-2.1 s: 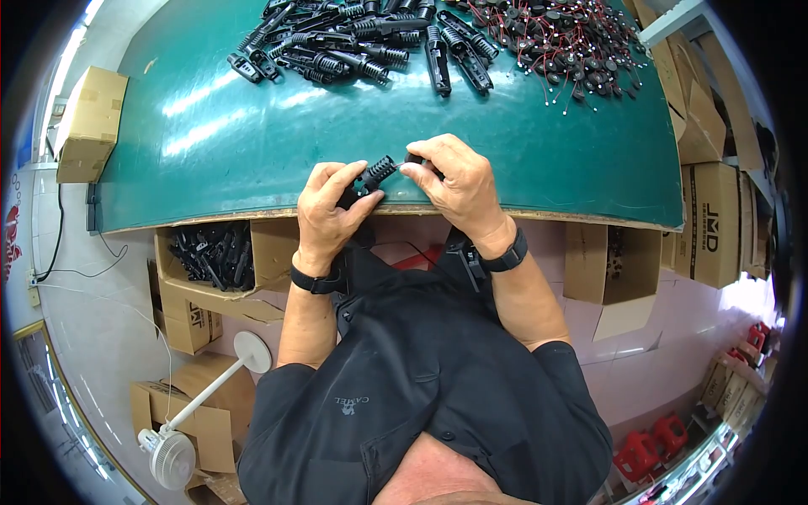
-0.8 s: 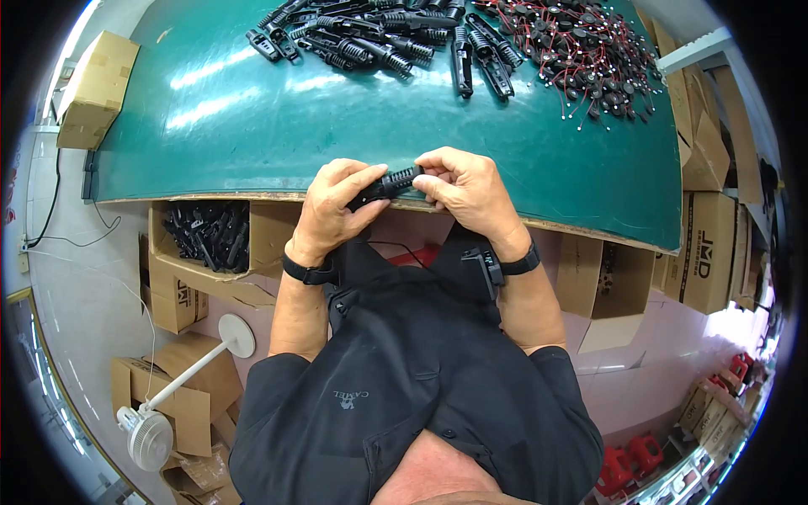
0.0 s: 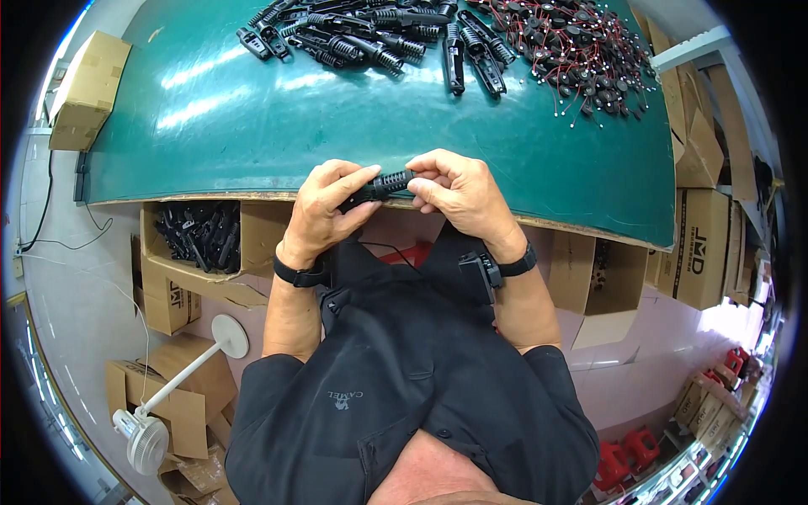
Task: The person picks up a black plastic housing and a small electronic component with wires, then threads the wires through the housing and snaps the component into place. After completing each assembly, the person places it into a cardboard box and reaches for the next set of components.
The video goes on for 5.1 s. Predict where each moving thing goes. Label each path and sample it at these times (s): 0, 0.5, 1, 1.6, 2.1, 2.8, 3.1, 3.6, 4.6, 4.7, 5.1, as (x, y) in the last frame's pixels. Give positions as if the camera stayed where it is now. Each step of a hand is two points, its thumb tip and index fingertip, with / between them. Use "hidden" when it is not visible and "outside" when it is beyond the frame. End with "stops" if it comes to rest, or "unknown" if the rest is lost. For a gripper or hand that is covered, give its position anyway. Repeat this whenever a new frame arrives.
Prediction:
black plastic housing: (380, 187) (378, 191) (333, 144) (354, 146) hidden hidden hidden hidden hidden hidden hidden
black plastic housing: (485, 66) (485, 66) (485, 66) (485, 66) (485, 66) (498, 74) (378, 112) (355, 127) (357, 136) (358, 137) (349, 146)
round black component with wires: hidden hidden hidden hidden hidden hidden hidden (595, 112) (449, 142) (451, 138) (455, 138)
left hand: (369, 204)/(377, 167) (367, 209)/(377, 170) (312, 150)/(326, 131) (334, 134)/(343, 130) (195, 197)/(184, 173) (411, 145)/(408, 109) (404, 128)/(391, 103) (354, 146)/(350, 107) (349, 154)/(344, 123) (347, 152)/(346, 124) (347, 166)/(343, 137)
right hand: (411, 182)/(406, 172) (409, 187)/(404, 176) (409, 184)/(408, 161) (407, 181)/(408, 159) (407, 180)/(407, 162) (502, 98)/(507, 92) (440, 145)/(448, 129) (588, 109)/(596, 109) (443, 148)/(446, 132) (444, 148)/(446, 131) (447, 149)/(453, 128)

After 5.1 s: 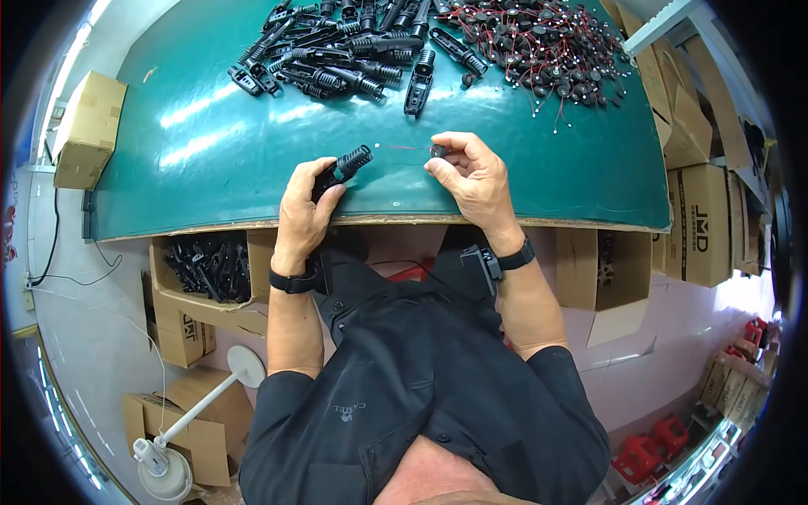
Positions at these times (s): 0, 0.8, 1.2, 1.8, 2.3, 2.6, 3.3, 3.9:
black plastic housing: (341, 170) (331, 184) (334, 186) (339, 188) (357, 184) (357, 186) (358, 187) (302, 183)
round black component with wires: (437, 151) (412, 193) (391, 195) (383, 191) (396, 178) (395, 178) hidden hidden
left hand: (341, 189)/(334, 162) (341, 195)/(328, 165) (342, 197)/(328, 167) (345, 199)/(334, 169) (349, 206)/(342, 174) (351, 208)/(346, 175) (352, 211)/(347, 178) (299, 201)/(296, 169)
right hand: (431, 163)/(433, 142) (404, 202)/(406, 172) (391, 206)/(387, 175) (383, 202)/(377, 174) (386, 191)/(384, 165) stops

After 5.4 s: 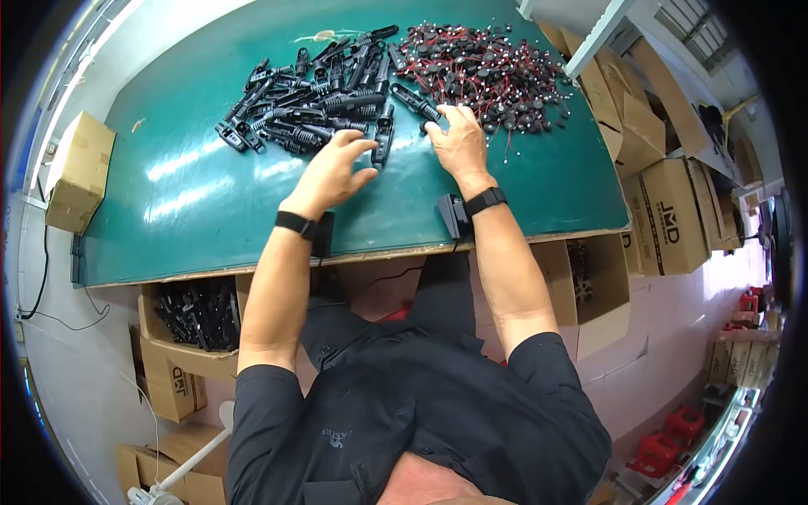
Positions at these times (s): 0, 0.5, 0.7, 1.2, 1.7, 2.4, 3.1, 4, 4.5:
black plastic housing: (414, 102) (413, 108) (419, 120) (379, 184) stops
black plastic housing: (383, 135) (360, 162) (358, 164) (336, 172) stops
round black component with wires: (424, 128) (428, 128) (429, 128) (433, 128) (427, 158) (391, 201) (388, 218) (399, 216) (411, 209)
left hand: (369, 172)/(369, 144) (348, 195)/(340, 183) (347, 198)/(339, 183) (322, 195)/(316, 174) (376, 198)/(372, 167) (378, 210)/(377, 200) (374, 230)/(378, 225) (376, 230)/(374, 227) (373, 215)/(370, 204)
right hand: (425, 127)/(437, 111) (425, 116)/(436, 106) (441, 132)/(446, 125) (414, 141)/(422, 128) (417, 162)/(419, 152) (387, 210)/(387, 196) (384, 223)/(374, 209) (399, 223)/(389, 209) (411, 219)/(405, 206)

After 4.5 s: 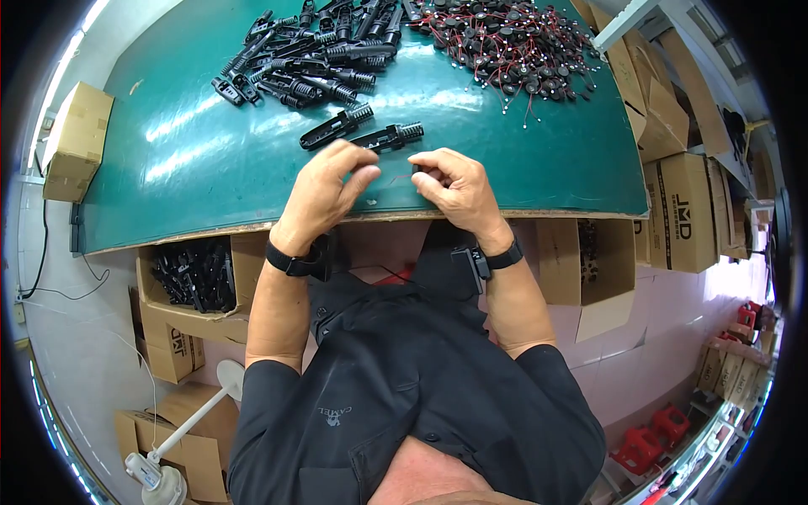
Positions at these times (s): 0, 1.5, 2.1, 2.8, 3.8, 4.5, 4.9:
black plastic housing: (385, 138) (325, 195) (328, 196) (354, 192) (365, 195) (355, 200) (281, 174)
round black component with wires: (418, 169) (402, 201) (386, 203) (405, 177) (404, 184) hidden hidden
left hand: (374, 173)/(372, 160) (339, 201)/(320, 175) (341, 203)/(322, 177) (345, 207)/(339, 179) (349, 213)/(345, 180) (340, 218)/(337, 186) (275, 186)/(276, 160)
right hand: (417, 180)/(411, 165) (398, 204)/(407, 178) (384, 210)/(387, 186) (402, 185)/(406, 168) (402, 193)/(402, 178) (392, 204)/(391, 184) (395, 195)/(395, 175)

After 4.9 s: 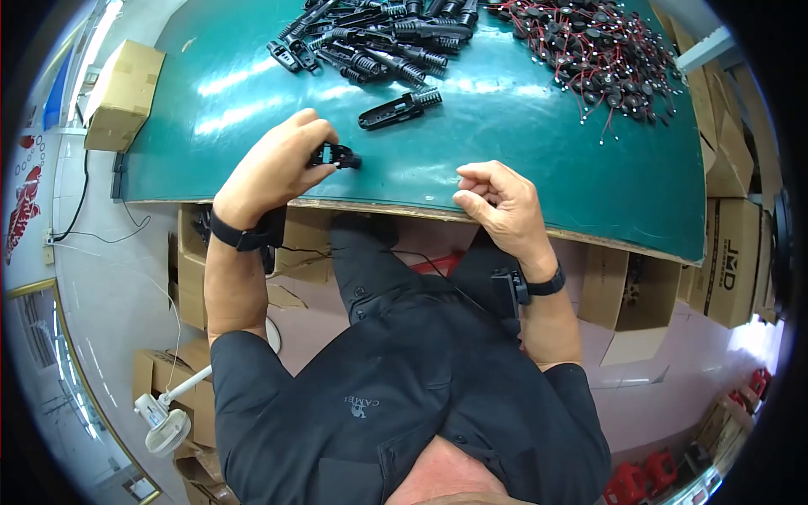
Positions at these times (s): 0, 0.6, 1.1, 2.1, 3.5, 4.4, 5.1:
black plastic housing: (333, 157) (305, 169) hidden hidden hidden hidden hidden
black plastic housing: (399, 110) (399, 110) (399, 110) (399, 110) (399, 110) (405, 121) (398, 150)
round black component with wires: hidden hidden hidden (563, 94) (472, 173) (496, 156) (499, 156)
left hand: (325, 168)/(328, 141) (299, 190)/(295, 164) (252, 187)/(233, 169) (364, 162)/(355, 139) (432, 163)/(435, 147) (391, 140)/(390, 112) (383, 170)/(387, 140)
right hand: (456, 197)/(458, 175) (459, 195)/(460, 177) (476, 159)/(479, 145) (558, 97)/(556, 87) (470, 186)/(458, 162) (492, 163)/(483, 146) (483, 161)/(488, 148)

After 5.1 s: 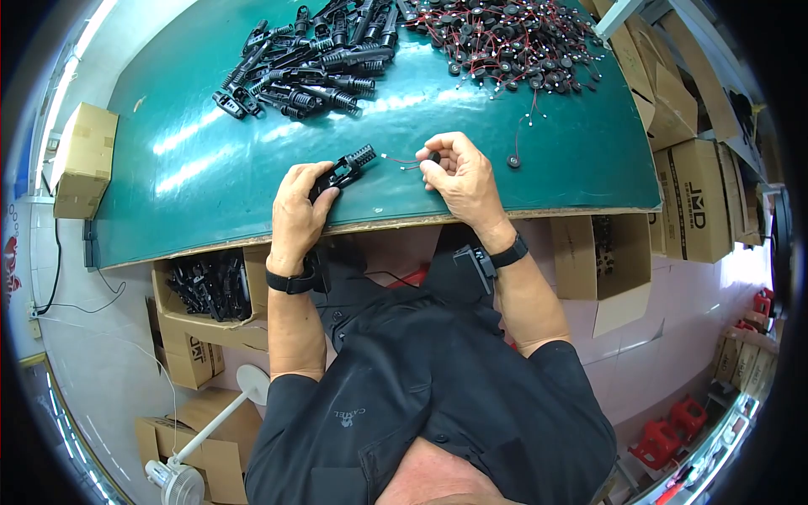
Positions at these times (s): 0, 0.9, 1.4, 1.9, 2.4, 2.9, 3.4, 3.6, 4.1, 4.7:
black plastic housing: (342, 173) (331, 185) (326, 189) (323, 195) (322, 196) (326, 196) (338, 189) (339, 188) (339, 191) (283, 182)
round black component with wires: (433, 158) (422, 142) (418, 140) (397, 176) (379, 184) (369, 176) (371, 167) (374, 172) hidden hidden
left hand: (332, 193)/(330, 165) (331, 201)/(324, 174) (328, 204)/(319, 179) (329, 205)/(316, 179) (328, 205)/(315, 180) (328, 207)/(315, 180) (329, 206)/(319, 178) (331, 209)/(325, 180) (331, 210)/(326, 180) (276, 195)/(277, 167)
right hand: (420, 165)/(422, 153) (415, 147)/(420, 130) (412, 148)/(418, 134) (391, 184)/(396, 178) (372, 192)/(377, 187) (368, 190)/(368, 180) (373, 180)/(373, 156) (376, 185)/(372, 162) (377, 187)/(370, 170) (378, 186)/(375, 168)

